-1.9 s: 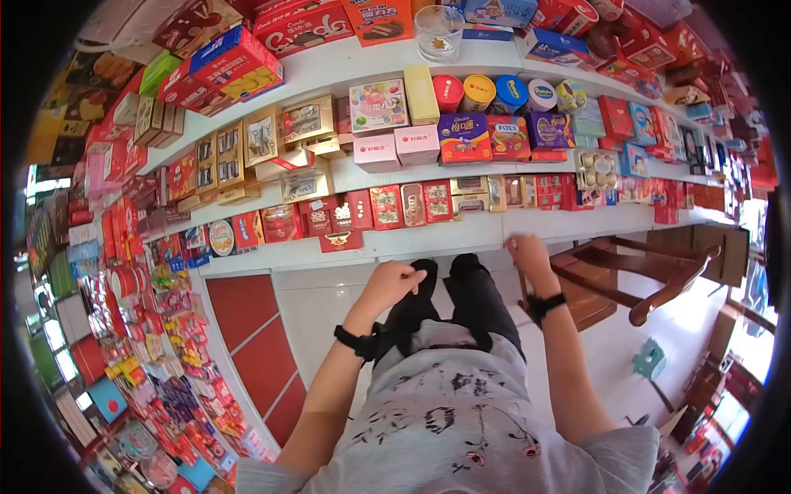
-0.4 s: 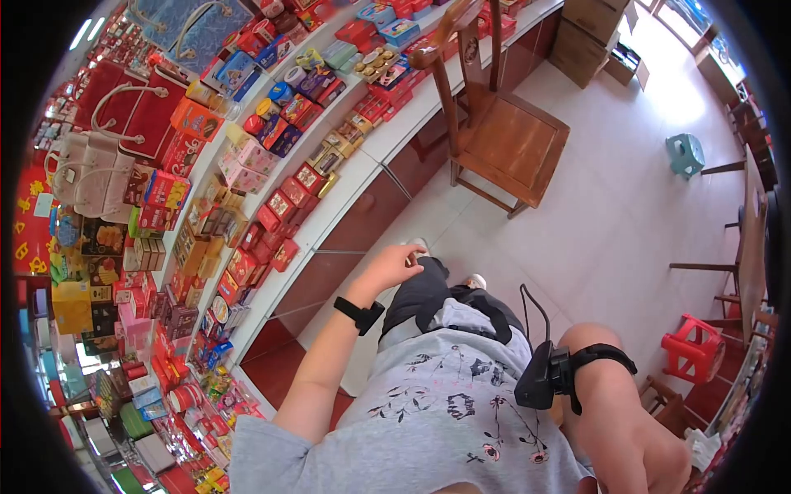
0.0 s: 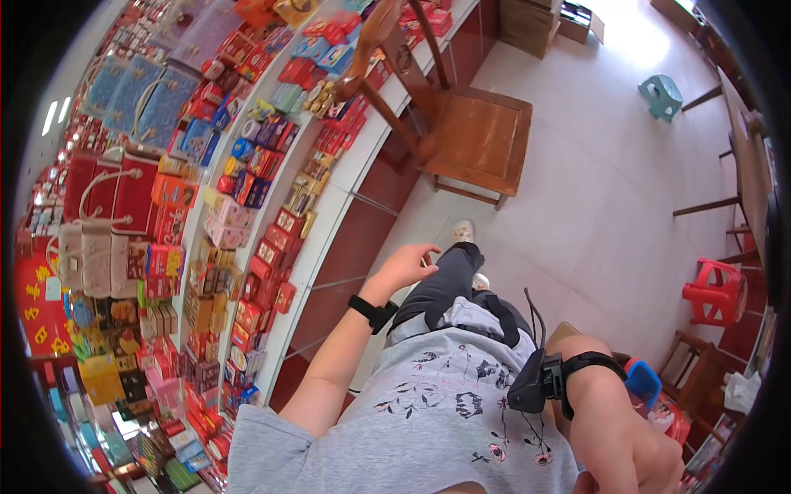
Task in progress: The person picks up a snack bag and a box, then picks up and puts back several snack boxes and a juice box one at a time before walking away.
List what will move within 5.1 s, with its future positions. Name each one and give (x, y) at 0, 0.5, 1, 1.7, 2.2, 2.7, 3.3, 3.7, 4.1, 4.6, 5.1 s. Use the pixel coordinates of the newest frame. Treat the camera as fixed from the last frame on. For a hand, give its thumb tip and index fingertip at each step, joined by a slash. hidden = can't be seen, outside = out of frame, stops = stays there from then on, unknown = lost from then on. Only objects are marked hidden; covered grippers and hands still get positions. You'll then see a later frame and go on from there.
light blue snack bag: hidden (356, 6) (356, 6) (356, 6) (356, 6) (356, 6) (356, 6) (356, 6) (350, 6) outside outside
left hand: (436, 269)/(437, 253) (477, 154)/(480, 143) (487, 136)/(484, 130) (615, 101)/(609, 96) (631, 94)/(627, 91) (587, 52)/(581, 50) outside (371, 2)/(372, 5) (357, 8)/(358, 11) outside outside
right hand: outside (618, 77)/(605, 97) (573, 115)/(576, 118) (670, 105)/(671, 99) (681, 118)/(681, 114) (640, 53)/(639, 51) outside outside outside (399, 4)/(398, 9) (372, 12)/(376, 18)

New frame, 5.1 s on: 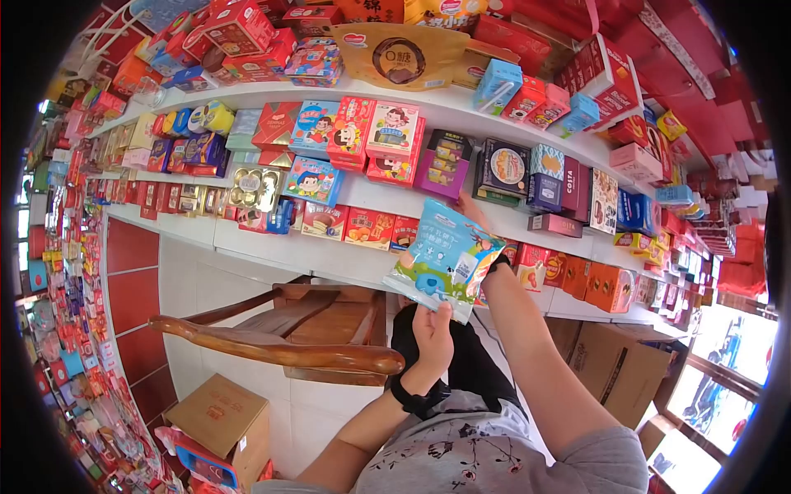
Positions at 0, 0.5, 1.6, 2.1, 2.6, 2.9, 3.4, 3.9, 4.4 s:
light blue snack bag: (444, 258) (447, 263) (517, 246) (451, 288) (446, 297) (446, 296) (470, 264) (463, 192) (466, 179)
purple and black box: (444, 163) (440, 183) (558, 260) (480, 162) (452, 131) stops
left hand: (444, 305)/(446, 293) (449, 313)/(447, 297) (515, 297)/(515, 283) (456, 323)/(454, 310) (454, 336)/(449, 318) (455, 333)/(451, 320) (474, 304)/(471, 290) (456, 301)/(452, 286) (440, 307)/(436, 292)
right hand: (458, 190)/(448, 198) (457, 209)/(452, 214) (598, 249)/(587, 232) (510, 169)/(511, 143) (471, 140)/(474, 111) (465, 142)/(473, 114) (490, 245)/(488, 248) (476, 183)/(481, 177) (482, 173)/(488, 171)

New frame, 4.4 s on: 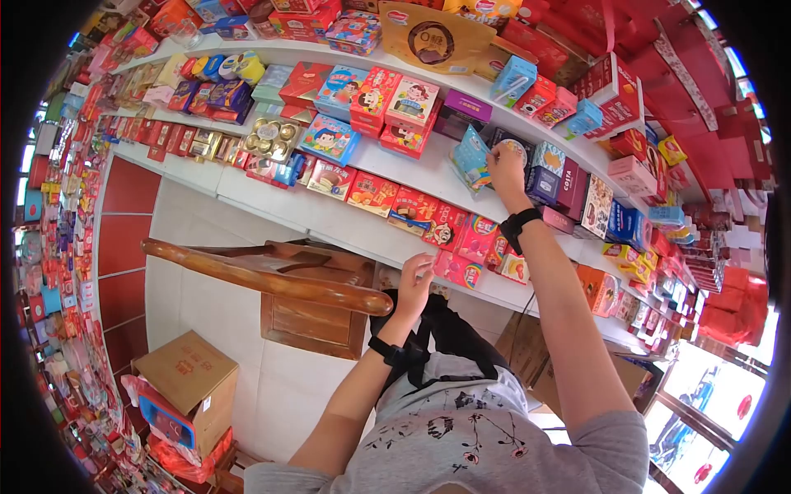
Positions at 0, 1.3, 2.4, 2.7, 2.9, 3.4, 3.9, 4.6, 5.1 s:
light blue snack bag: (472, 159) (458, 148) stops
left hand: (430, 272)/(429, 257) (415, 278)/(418, 270) (413, 288)/(416, 278) (448, 319)/(458, 305) (447, 345)/(459, 326) (421, 422)/(428, 409) (397, 478)/(400, 471) (369, 493)/(371, 488) outside
right hand: (488, 155)/(493, 154) (484, 142)/(487, 138) (496, 161)/(502, 150) (497, 273)/(504, 254) (502, 329)/(521, 310) (479, 422)/(480, 415) (444, 472)/(443, 467) outside/(418, 493) outside

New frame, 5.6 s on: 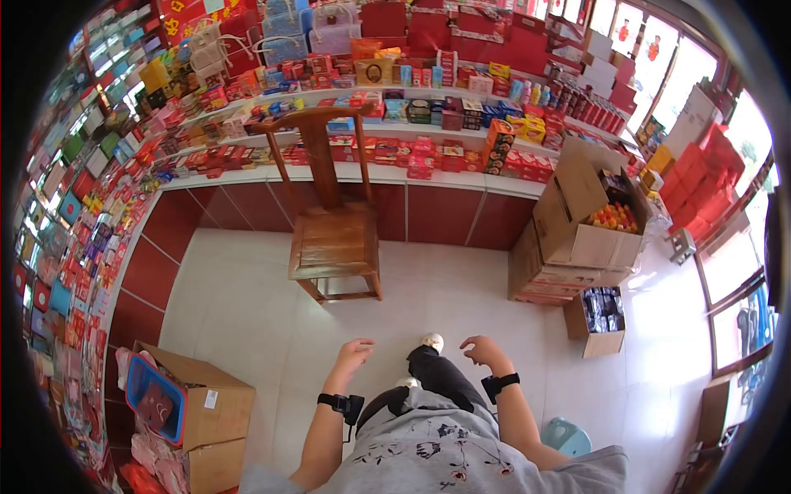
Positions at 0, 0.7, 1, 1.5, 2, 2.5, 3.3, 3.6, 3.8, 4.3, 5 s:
orange Puccino box: (501, 131) (501, 131) (501, 131) (501, 131) (501, 131) (501, 131) (503, 138) (503, 137) (502, 130) (491, 111) (479, 109)
orange Puccino box: (497, 147) (497, 147) (497, 147) (497, 147) (497, 147) (497, 147) hidden hidden hidden (495, 124) (499, 127)
left hand: (372, 350)/(375, 343) (385, 350)/(389, 345) (386, 342)/(390, 337) (441, 300)/(443, 296) (444, 230)/(444, 231) (477, 142)/(477, 152) (488, 143)/(492, 151) (488, 138)/(492, 147) (494, 127)/(487, 137) (487, 107)/(482, 114) (472, 105)/(474, 111)
right hand: (467, 353)/(462, 348) (510, 387)/(507, 383) (513, 356)/(510, 352) (571, 313)/(566, 313) (540, 227)/(537, 227) (528, 147)/(527, 154) (508, 129)/(503, 134) (507, 131)/(503, 136) (508, 125)/(505, 132) (506, 109)/(502, 114) (511, 106)/(510, 109)

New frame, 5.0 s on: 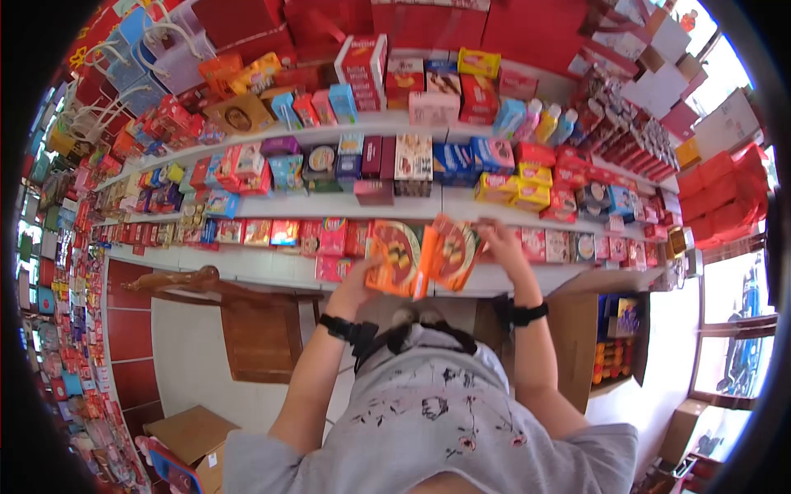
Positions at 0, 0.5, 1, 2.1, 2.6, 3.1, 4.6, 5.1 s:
orange Puccino box: (398, 258) (392, 250) (377, 266) outside (178, 481) (138, 458) (92, 400) (91, 395)
orange Puccino box: (451, 252) (449, 230) (438, 247) (229, 481) (172, 465) (118, 421) (85, 372) (73, 358)
left hand: (380, 254)/(392, 247) (364, 250)/(386, 236) (348, 272)/(364, 256) outside (179, 487)/(179, 478) (140, 464)/(141, 457) (92, 405)/(94, 403) (92, 400)/(93, 397)
right hand: (480, 229)/(480, 219) (477, 240)/(472, 221) (460, 263)/(453, 237) (219, 473)/(220, 469) (167, 458)/(170, 453) (115, 412)/(117, 408) (88, 366)/(85, 362) (75, 352)/(73, 348)

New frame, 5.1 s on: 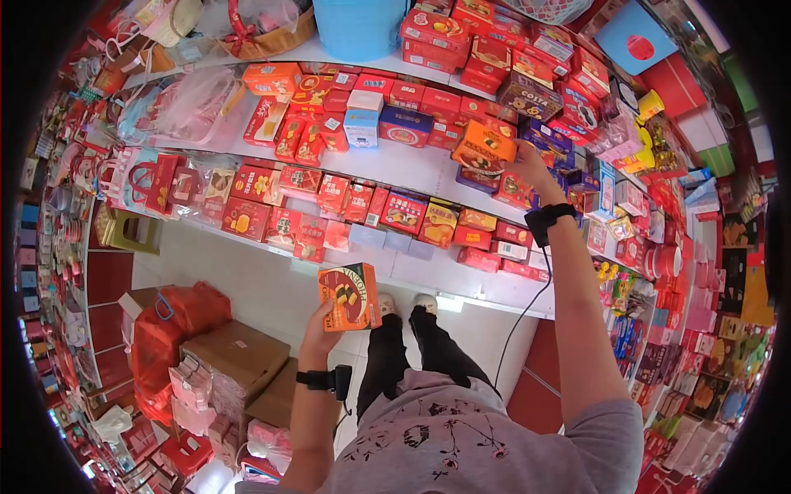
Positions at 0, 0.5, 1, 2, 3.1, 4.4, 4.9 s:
orange Puccino box: (349, 298) (354, 294) (347, 296) (333, 299) (465, 273) (569, 68) (565, 66)
orange Puccino box: (484, 147) (431, 79) (409, 76) (405, 74) stops
right hand: (500, 163)/(511, 138) (448, 87)/(457, 67) (421, 79)/(434, 57) (418, 83)/(431, 60) (490, 249)/(481, 217) (587, 79)/(584, 60) (582, 74)/(578, 54)

